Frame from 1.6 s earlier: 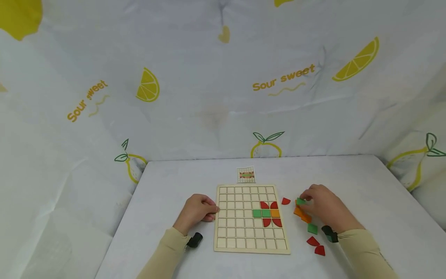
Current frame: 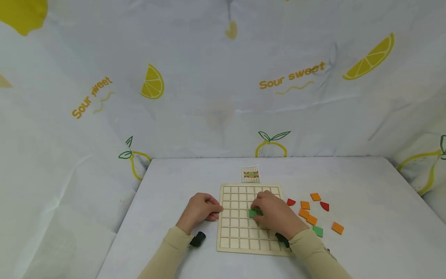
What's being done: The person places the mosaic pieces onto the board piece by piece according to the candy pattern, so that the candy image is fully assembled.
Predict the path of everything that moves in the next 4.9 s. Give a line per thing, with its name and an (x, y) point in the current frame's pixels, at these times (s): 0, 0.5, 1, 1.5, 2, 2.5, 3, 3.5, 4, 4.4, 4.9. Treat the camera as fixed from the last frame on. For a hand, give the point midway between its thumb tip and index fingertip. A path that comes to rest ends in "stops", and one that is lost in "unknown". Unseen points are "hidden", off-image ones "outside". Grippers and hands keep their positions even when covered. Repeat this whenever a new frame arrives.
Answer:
green square tile: (318, 231) (318, 231) (318, 231) (318, 231) (318, 231) (319, 229) (277, 211) (247, 210) (243, 212) stops
right hand: (258, 216) (257, 216) (288, 217) (323, 231) (325, 237) (326, 234) (284, 216) (254, 214) (250, 216) stops

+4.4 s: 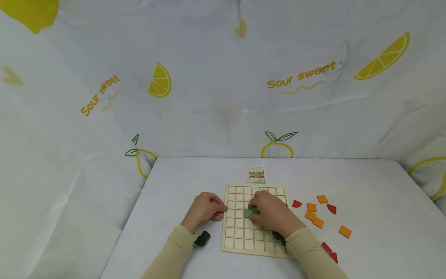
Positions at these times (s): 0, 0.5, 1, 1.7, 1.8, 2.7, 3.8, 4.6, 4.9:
orange square tile: (322, 199) (322, 199) (322, 199) (322, 199) (324, 199) (322, 197) (268, 206) stops
right hand: (255, 216) (255, 217) (280, 209) (330, 197) (329, 198) (329, 199) (274, 209) stops

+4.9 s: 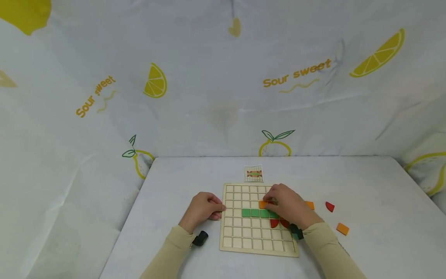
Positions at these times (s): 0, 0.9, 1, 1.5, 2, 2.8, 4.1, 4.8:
orange square tile: (342, 229) (344, 228) (344, 228) (343, 226) (324, 221) (272, 214) (266, 222) (266, 223)
right hand: (271, 208) (345, 231) (347, 232) (349, 232) (330, 225) (277, 220) (276, 223) (317, 206)

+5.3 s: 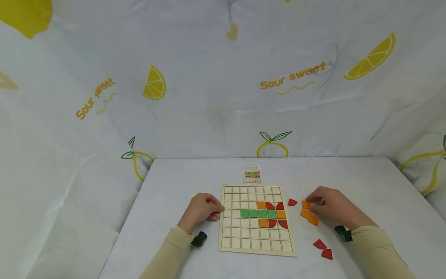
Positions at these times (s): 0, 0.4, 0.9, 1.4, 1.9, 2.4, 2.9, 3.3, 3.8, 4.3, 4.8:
orange square tile: (307, 205) (299, 199) (271, 198) (254, 202) stops
orange square tile: (314, 220) (314, 220) (314, 220) (314, 220) (314, 220) (314, 220) (314, 220) (314, 219) (314, 219) (313, 222) (286, 215)
right hand: (314, 207) (306, 203) (277, 201) (260, 205) (260, 206) (259, 206) (271, 205) (306, 216) (321, 224) (320, 226) (293, 221)

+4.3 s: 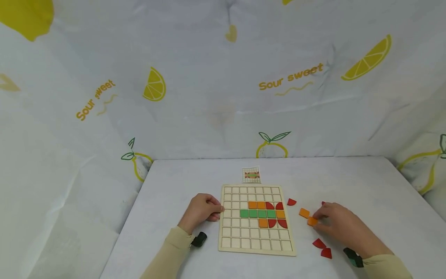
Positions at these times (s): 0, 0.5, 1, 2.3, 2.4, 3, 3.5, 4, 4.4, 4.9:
orange square tile: (312, 222) (285, 215) (256, 219) (254, 222) stops
red quarter-circle tile: (323, 203) (323, 203) (323, 203) (323, 203) (323, 203) (323, 203) (327, 206) (319, 205) (292, 200) (254, 200)
right hand: (319, 226) (292, 221) (264, 223) (274, 220) (284, 217) (328, 206) (334, 207) (326, 208) (298, 202) (262, 202)

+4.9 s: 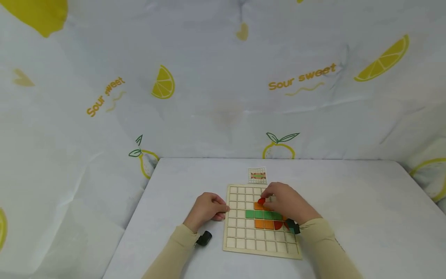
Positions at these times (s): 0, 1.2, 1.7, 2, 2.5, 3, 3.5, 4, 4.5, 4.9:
red quarter-circle tile: (261, 201) (250, 205) stops
red quarter-circle tile: (326, 248) (326, 248) (326, 248) (326, 248) (326, 248) (326, 248) (324, 245) (325, 243) (308, 231) (277, 223)
right hand: (268, 203) (257, 207) (256, 208) (255, 208) (286, 210) (330, 244) (331, 249) (333, 249) (318, 239) (286, 229)

